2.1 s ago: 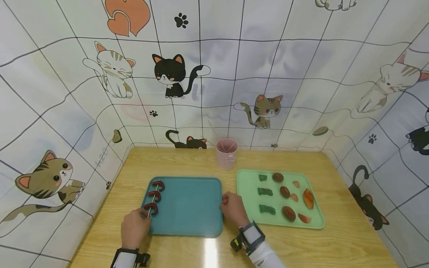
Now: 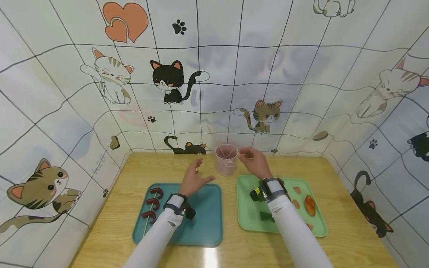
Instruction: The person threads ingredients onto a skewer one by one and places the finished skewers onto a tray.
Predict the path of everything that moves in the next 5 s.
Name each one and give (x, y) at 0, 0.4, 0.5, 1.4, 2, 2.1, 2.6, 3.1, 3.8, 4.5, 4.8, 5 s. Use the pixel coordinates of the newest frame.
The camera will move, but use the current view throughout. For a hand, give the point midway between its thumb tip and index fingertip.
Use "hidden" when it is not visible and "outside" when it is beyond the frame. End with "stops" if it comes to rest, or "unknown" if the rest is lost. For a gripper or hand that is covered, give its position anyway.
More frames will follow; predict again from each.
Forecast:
bamboo skewer: hidden hidden hidden hidden (229, 149) (230, 146) (239, 139) (255, 160) (239, 192) (221, 207) (209, 206) (207, 205)
left hand: (211, 167) (220, 159) (223, 158) (227, 157) (226, 157) (227, 158) (220, 160) (215, 176) (231, 210) (220, 218) (210, 218) (205, 218)
right hand: (242, 153) (233, 147) (229, 147) (223, 150) (230, 141) (233, 138) (245, 132) (256, 158) (237, 197) (230, 201) (240, 191) (251, 182)

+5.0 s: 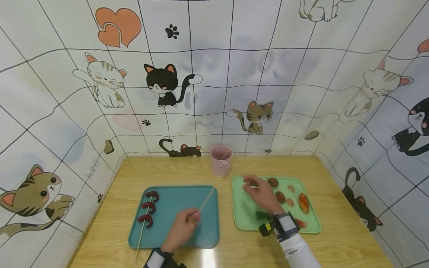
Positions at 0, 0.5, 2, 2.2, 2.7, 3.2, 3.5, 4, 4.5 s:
bamboo skewer: (202, 206) (202, 208) (207, 211) (211, 211) (219, 207) (219, 207) (218, 207) (216, 208) (213, 209)
small green pepper piece: (258, 183) (258, 183) (247, 174) (245, 174) (241, 178) (239, 180) (237, 182) (227, 189) (215, 203)
left hand: (201, 218) (199, 220) (207, 221) (210, 223) stops
right hand: (245, 182) (261, 179) (251, 172) (249, 174) (247, 177) (245, 180) (241, 182) (231, 189) (220, 202)

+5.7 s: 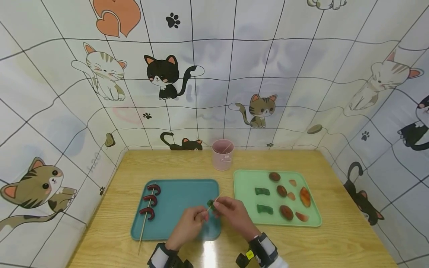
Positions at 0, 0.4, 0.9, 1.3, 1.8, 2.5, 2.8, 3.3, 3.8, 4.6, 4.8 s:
bamboo skewer: (211, 206) (206, 204) (203, 205) (203, 205) (203, 206) (205, 208) (207, 208) (217, 207) stops
small green pepper piece: (210, 204) (207, 203) (204, 205) (203, 205) (204, 205) (205, 208) (207, 208) (212, 213) stops
green pepper piece: (262, 191) (262, 191) (262, 191) (262, 190) (261, 190) (258, 179) (254, 175) (247, 175) (244, 176) (233, 186) (225, 192)
left hand: (209, 217) (205, 215) (201, 216) (201, 217) (201, 217) (202, 219) (205, 220) (209, 225) stops
right hand: (216, 203) (230, 192) (255, 183) (262, 189) (262, 191) (260, 180) (257, 175) (251, 174) (247, 176) (235, 189) (229, 194)

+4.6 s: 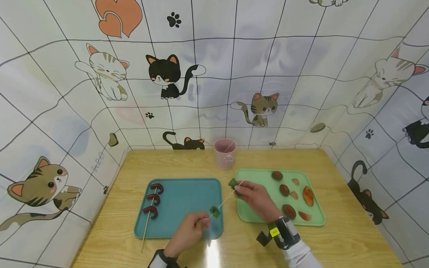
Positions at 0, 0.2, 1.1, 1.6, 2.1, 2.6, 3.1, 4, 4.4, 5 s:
bamboo skewer: (222, 204) (222, 204) (215, 206) (208, 205) (203, 204) (202, 203) (203, 205) (208, 206) (215, 207) (220, 206)
small green pepper piece: (214, 212) (216, 210) (211, 211) (206, 208) (201, 207) (200, 206) (201, 208) (205, 210) (210, 212) (213, 215)
green pepper piece: (234, 185) (226, 190) (224, 194) (217, 192) (213, 190) (212, 190) (212, 191) (217, 193) (223, 196) (226, 200)
green pepper piece: (267, 208) (267, 208) (267, 208) (267, 208) (267, 208) (266, 206) (266, 200) (258, 180) (253, 176) (244, 178)
left hand: (212, 224) (213, 223) (209, 224) (202, 221) (198, 219) (197, 219) (198, 220) (201, 222) (206, 225) (208, 228)
right hand: (237, 188) (231, 193) (233, 194) (254, 190) (266, 202) (267, 208) (268, 203) (263, 181) (257, 175) (249, 177)

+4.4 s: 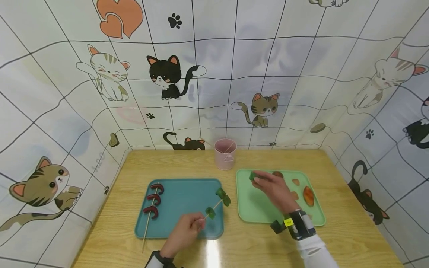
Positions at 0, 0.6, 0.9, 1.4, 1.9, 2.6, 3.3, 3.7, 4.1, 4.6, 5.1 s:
bamboo skewer: (215, 207) (220, 206) (220, 206) (221, 205) (222, 205) (218, 206) (193, 202) (178, 204) (172, 206) stops
small green pepper piece: (210, 212) (213, 215) (213, 216) (213, 215) (212, 215) (210, 216) (192, 207) (176, 205) (171, 210) stops
green pepper piece: (223, 197) (227, 200) (226, 200) (226, 199) (226, 200) (223, 199) (197, 189) (179, 187) (172, 193) (170, 196) (170, 195)
green pepper piece: (253, 176) (245, 178) (243, 180) (240, 184) (234, 189) (229, 188) (203, 178) (183, 177) (175, 183) (173, 185) (173, 186)
left hand: (207, 225) (209, 228) (209, 228) (208, 228) (208, 228) (208, 226) (193, 218) (179, 214) (173, 217) (171, 220) (170, 220)
right hand: (258, 175) (249, 177) (248, 178) (244, 183) (238, 189) (233, 187) (226, 188) (224, 201) (225, 207) stops

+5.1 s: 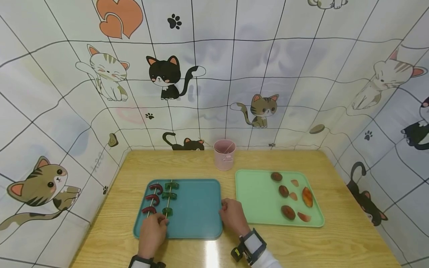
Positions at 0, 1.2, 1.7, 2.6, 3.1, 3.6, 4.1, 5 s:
bamboo skewer: (168, 208) hidden (169, 199) (169, 199) (169, 199) (169, 199) (169, 199) hidden
bamboo skewer: (227, 147) (227, 147) (227, 147) (221, 150) (220, 150) (221, 149) (228, 144) (251, 135)
left hand: (169, 221) (188, 183) (210, 161) (226, 152) (225, 153) (224, 153) (224, 153) (219, 157)
right hand: (224, 206) (239, 171) (241, 150) (222, 149) (220, 151) (222, 148) (227, 140) (247, 140)

